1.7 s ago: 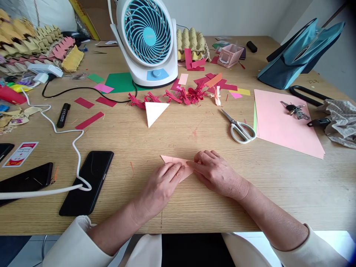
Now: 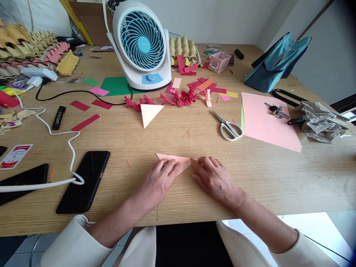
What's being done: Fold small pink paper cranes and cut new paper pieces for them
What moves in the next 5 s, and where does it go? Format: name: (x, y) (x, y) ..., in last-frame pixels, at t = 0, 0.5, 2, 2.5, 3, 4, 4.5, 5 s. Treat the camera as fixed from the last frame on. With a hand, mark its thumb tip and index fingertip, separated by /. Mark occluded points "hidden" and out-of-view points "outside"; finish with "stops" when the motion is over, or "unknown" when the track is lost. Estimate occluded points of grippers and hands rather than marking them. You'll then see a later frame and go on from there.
small pink folded paper triangle: (179, 162) (175, 160) (177, 165) (177, 139) (177, 146) (180, 139) (175, 136) (175, 134)
left hand: (168, 175)/(182, 164) (185, 178)/(186, 161) (172, 163)/(172, 158) (175, 129)/(172, 124) (183, 138)/(179, 144) (182, 138)/(175, 144) (175, 132)/(171, 136) (184, 143)/(181, 141)
right hand: (194, 174)/(191, 161) (193, 175)/(188, 162) (195, 170)/(191, 160) (185, 140)/(189, 147) (182, 147)/(188, 155) stops

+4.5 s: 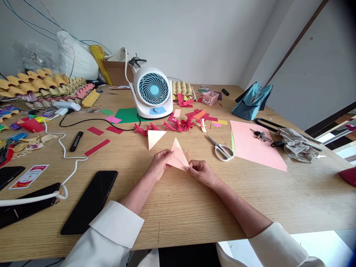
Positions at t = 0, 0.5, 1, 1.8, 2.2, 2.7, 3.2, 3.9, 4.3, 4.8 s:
small pink folded paper triangle: (177, 156) (177, 155) (177, 156) (181, 171) (187, 156) (185, 162) (186, 162) (188, 163) (189, 163) (191, 165)
left hand: (177, 153)/(174, 157) (185, 163)/(182, 161) (178, 155)/(174, 157) (182, 159)/(182, 158) (180, 156)/(183, 157) (187, 162)/(185, 164) (184, 162)/(181, 165) (182, 161)/(182, 166) (182, 161)/(185, 157) (178, 161)/(178, 162)
right hand: (184, 168)/(191, 174) (184, 167)/(191, 173) (185, 171)/(192, 176) (190, 167)/(186, 165) (189, 161)/(192, 163) (187, 163)/(192, 165) (189, 162)/(193, 164) (191, 160)/(194, 161) (193, 159)/(195, 159) (195, 158)/(197, 161)

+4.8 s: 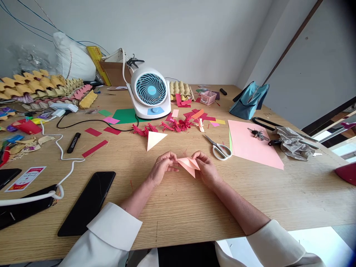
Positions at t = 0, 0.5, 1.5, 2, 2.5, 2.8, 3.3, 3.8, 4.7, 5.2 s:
small pink folded paper triangle: (189, 165) (182, 171) (181, 162) (186, 162) (188, 163) (189, 162) (188, 162) (183, 159) stops
left hand: (175, 160)/(176, 162) (185, 164)/(187, 166) (180, 157)/(179, 158) (182, 160)/(183, 159) (185, 167)/(182, 162) (185, 168)/(185, 164) (186, 167)/(185, 166) (187, 164)/(184, 159) (183, 166)/(182, 160) (184, 169)/(185, 162)
right hand: (192, 158)/(194, 160) (187, 165)/(186, 165) (191, 158)/(187, 157) (190, 158)/(191, 163) (191, 157)/(189, 164) (192, 157)/(185, 158) (190, 159)/(186, 156) (188, 164)/(187, 163) (187, 168)/(185, 169) (186, 165)/(186, 166)

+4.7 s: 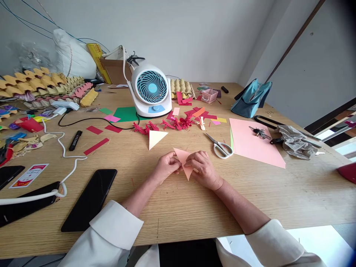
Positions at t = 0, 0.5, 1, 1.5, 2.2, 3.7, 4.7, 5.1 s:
small pink folded paper triangle: (185, 161) (184, 158) (184, 158) (184, 160) (184, 162) (188, 159) (192, 160) (191, 159)
left hand: (184, 164)/(183, 158) (185, 167)/(186, 160) (186, 166)/(185, 160) (181, 161)/(180, 161) (178, 158)/(179, 158) (180, 156)/(177, 159) (182, 160)/(181, 162) (183, 159)/(182, 162)
right hand: (188, 166)/(186, 167) (187, 163)/(187, 164) (186, 163)/(188, 164) (185, 164)/(189, 167) (184, 166)/(189, 168) (185, 164)/(188, 161) (188, 162)/(192, 164) (187, 162)/(188, 163)

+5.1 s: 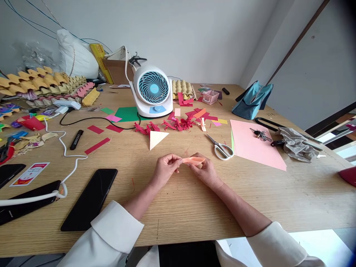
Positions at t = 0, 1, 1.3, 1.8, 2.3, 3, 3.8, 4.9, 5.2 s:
small pink folded paper triangle: (192, 160) (195, 160) (196, 160) (192, 157) (190, 159) (187, 157) (185, 158) (188, 161) (188, 161)
left hand: (183, 160)/(182, 163) (185, 162)/(184, 164) (187, 164)/(185, 167) (186, 163)/(183, 167) (188, 165)/(185, 169) (187, 163)/(182, 167) (188, 163)/(181, 169) (189, 165)/(180, 172) (189, 166)/(181, 172)

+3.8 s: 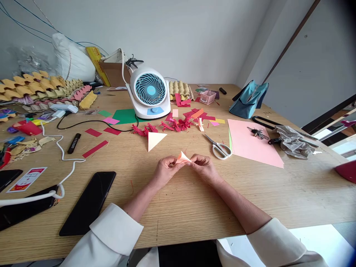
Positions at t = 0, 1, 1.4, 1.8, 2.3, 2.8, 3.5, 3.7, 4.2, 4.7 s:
small pink folded paper triangle: (183, 159) (186, 162) (186, 161) (185, 160) (185, 160) (184, 161) (185, 163) (186, 168) (185, 163) (185, 163)
right hand: (187, 164)/(191, 167) (186, 168)/(189, 169) (188, 165)/(188, 169) (189, 163)/(188, 167) (189, 162)/(190, 165) (187, 163)/(188, 167) (187, 164)/(189, 166) (193, 159)/(195, 162) (184, 166)/(185, 169) (196, 154)/(193, 157)

